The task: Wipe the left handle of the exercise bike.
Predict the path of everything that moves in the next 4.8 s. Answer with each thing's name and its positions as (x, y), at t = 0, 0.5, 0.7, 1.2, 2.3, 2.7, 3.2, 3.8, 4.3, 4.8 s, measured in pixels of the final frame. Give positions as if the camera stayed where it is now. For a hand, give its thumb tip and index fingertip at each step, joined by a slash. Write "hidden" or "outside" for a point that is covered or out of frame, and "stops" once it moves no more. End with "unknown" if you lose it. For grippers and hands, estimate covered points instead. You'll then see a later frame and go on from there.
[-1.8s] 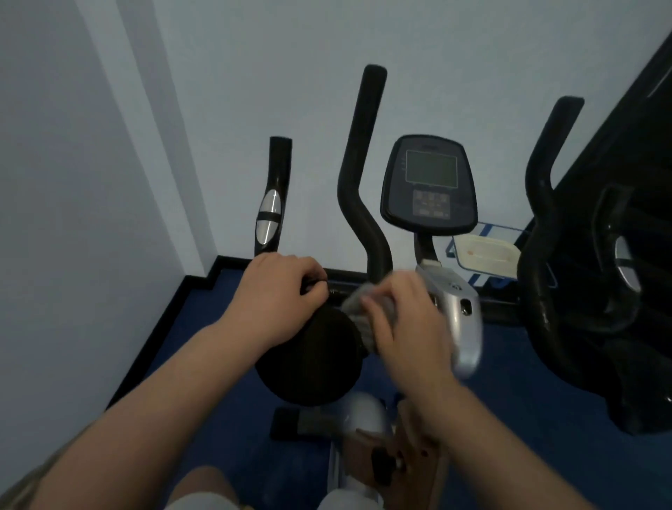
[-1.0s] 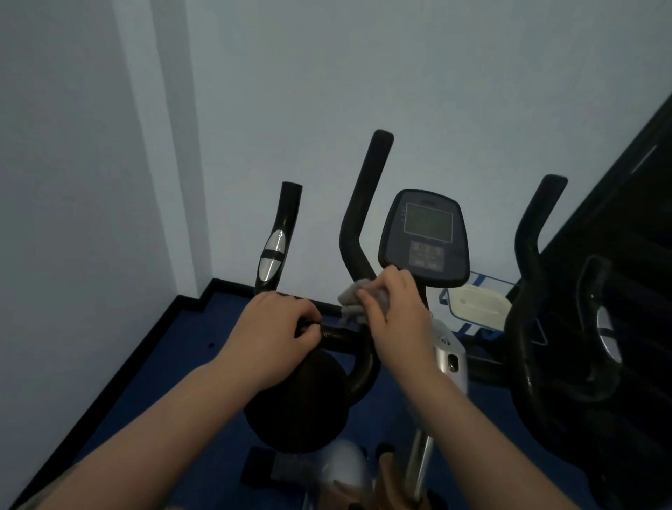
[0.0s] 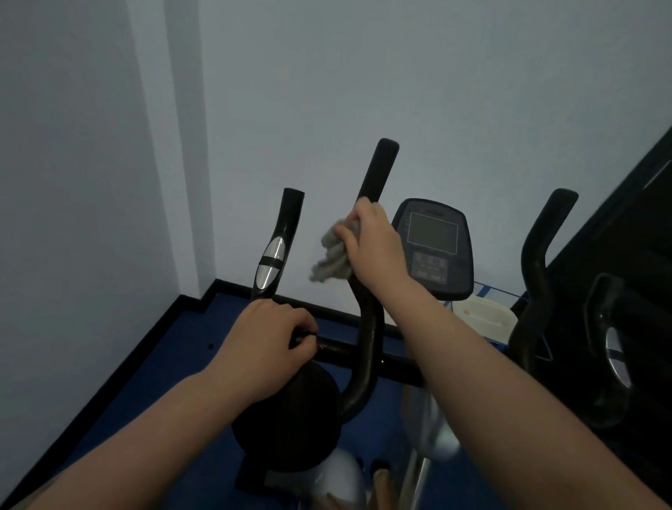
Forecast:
grey cleaning cloth: (336, 254) (366, 192) (361, 198) (348, 266) (354, 380) (396, 376) (426, 383) (416, 354) (409, 364) (400, 375)
right hand: (339, 225)/(349, 225) (371, 189)/(378, 192) (366, 184)/(375, 189) (343, 260)/(356, 260) (353, 370)/(364, 378) (408, 358)/(418, 354) (439, 359)/(448, 358) (423, 320)/(427, 325) (395, 353)/(395, 345) (406, 372)/(404, 360)

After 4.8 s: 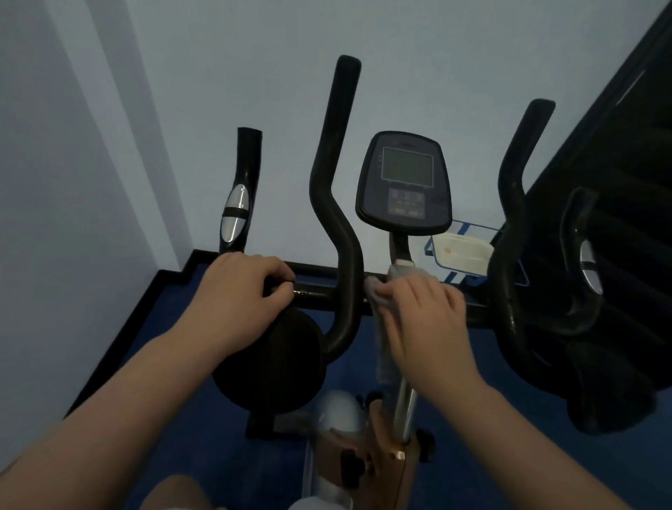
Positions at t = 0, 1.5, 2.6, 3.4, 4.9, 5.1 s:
grey cleaning cloth: (382, 310) (377, 291) (302, 290) (257, 286) (243, 207) (240, 184)
left hand: (291, 276)/(296, 272) (292, 276)/(297, 270) (244, 292)/(238, 244) (243, 290)/(197, 247) (263, 290)/(224, 242) (261, 289)/(219, 244)
right hand: (388, 306)/(386, 295) (383, 295)/(378, 295) (302, 308)/(294, 296) (245, 298)/(252, 283) (239, 195)/(249, 198) (232, 164)/(241, 163)

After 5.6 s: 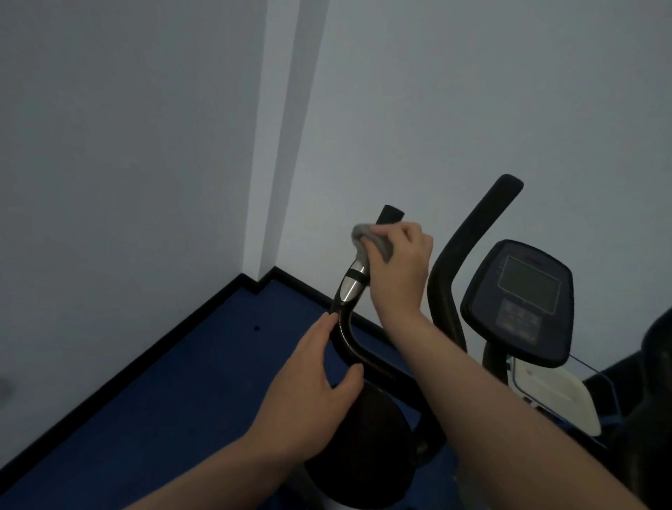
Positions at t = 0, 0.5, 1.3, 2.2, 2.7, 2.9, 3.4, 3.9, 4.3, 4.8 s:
grey cleaning cloth: (369, 242) (369, 242) (369, 243) (343, 334) (373, 359) (357, 346) (352, 345) (400, 380) (384, 365) (360, 267)
left hand: (364, 366)/(339, 301) (363, 364)/(339, 302) (365, 366)/(339, 302) (376, 385)/(345, 313) (381, 391)/(330, 301) (376, 385)/(346, 307) stops
right hand: (365, 237)/(369, 233) (361, 225)/(360, 224) (373, 232)/(377, 227) (336, 338)/(343, 328) (369, 364)/(376, 352) (353, 346)/(357, 336) (348, 348)/(356, 335) (392, 385)/(392, 369) (371, 377)/(380, 364) (362, 256)/(366, 255)

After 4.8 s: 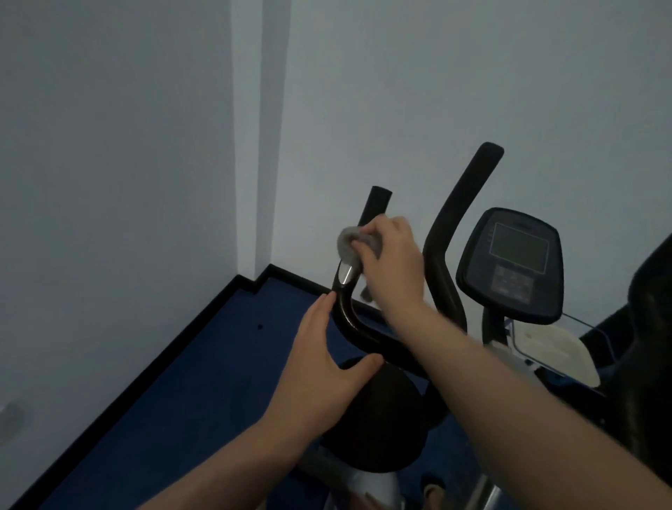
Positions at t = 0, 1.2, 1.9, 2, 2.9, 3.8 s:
grey cleaning cloth: (356, 249) (351, 215) (343, 269) (349, 263) (368, 335) (364, 357)
left hand: (387, 355)/(341, 284) (389, 357)/(341, 281) (387, 357)/(341, 293) (387, 359)/(339, 294) (347, 332)/(340, 309) (336, 342)/(328, 387)
right hand: (357, 238)/(360, 237) (359, 200)/(356, 201) (337, 254)/(332, 244) (348, 249)/(344, 235) (366, 336)/(360, 324) (374, 329)/(381, 351)

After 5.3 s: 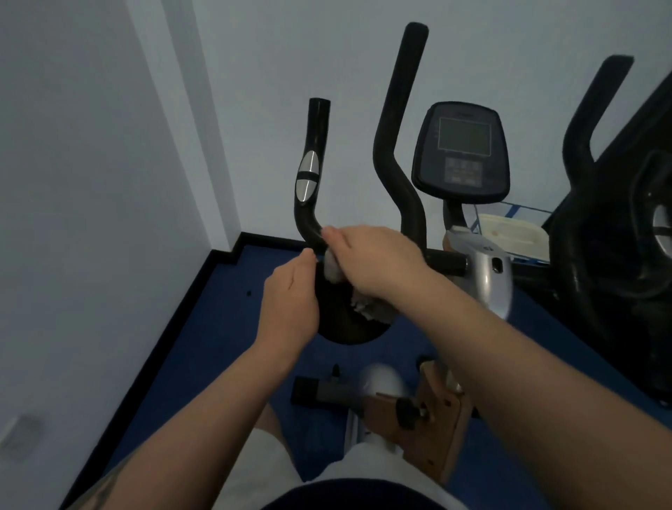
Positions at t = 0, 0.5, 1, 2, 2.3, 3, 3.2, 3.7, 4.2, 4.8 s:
grey cleaning cloth: (344, 282) (335, 282) (341, 277) (335, 296) (338, 315) (343, 305) (451, 236) (415, 251) (410, 280) (405, 210)
left hand: (302, 257)/(316, 282) (299, 247)/(309, 282) (305, 251)/(315, 267) (308, 250)/(311, 287) (307, 251)/(310, 285) (324, 246)/(314, 291) (329, 253)/(309, 290) (360, 246)/(353, 250) (366, 247)/(355, 256) (371, 240)/(371, 233)
right hand: (332, 241)/(329, 251) (321, 249)/(330, 258) (341, 239)/(347, 244) (339, 299)/(339, 282) (333, 328)/(332, 311) (354, 316)/(343, 299) (438, 226)/(442, 200) (410, 241)/(407, 229) (396, 275)/(395, 263) (403, 203)/(403, 194)

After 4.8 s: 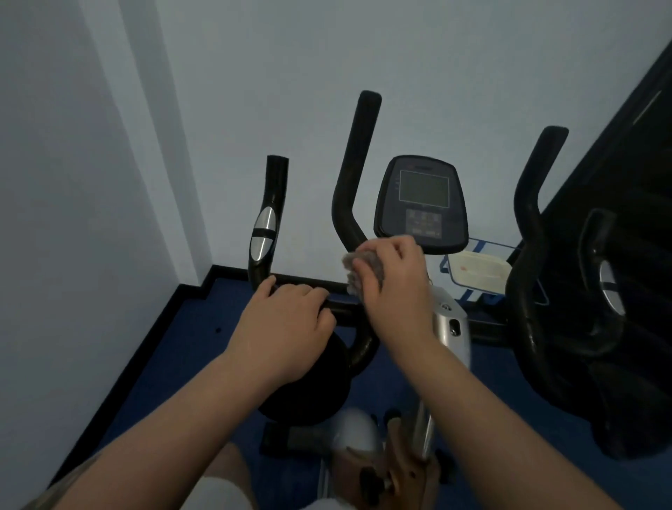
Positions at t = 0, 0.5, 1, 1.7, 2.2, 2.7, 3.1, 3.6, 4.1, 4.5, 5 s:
grey cleaning cloth: (362, 271) (366, 314) (365, 333) (367, 300) (346, 249) (339, 238) (363, 278) (373, 352) (393, 331) (421, 352) (427, 300)
left hand: (327, 304)/(330, 292) (327, 305)/(329, 291) (320, 330)/(318, 318) (329, 313)/(328, 303) (326, 277)/(299, 294) (325, 275)/(299, 293) (332, 283)/(331, 288) (328, 290)/(332, 295) (326, 290)/(332, 296) (326, 289)/(331, 292) (327, 290)/(332, 290)
right hand: (360, 264)/(360, 255) (360, 307)/(363, 297) (353, 323)/(353, 311) (364, 288)/(366, 281) (336, 236)/(338, 233) (331, 222)/(334, 222) (357, 261)/(361, 262) (364, 341)/(368, 334) (404, 318)/(398, 311) (430, 340)/(428, 324) (454, 283)/(443, 285)

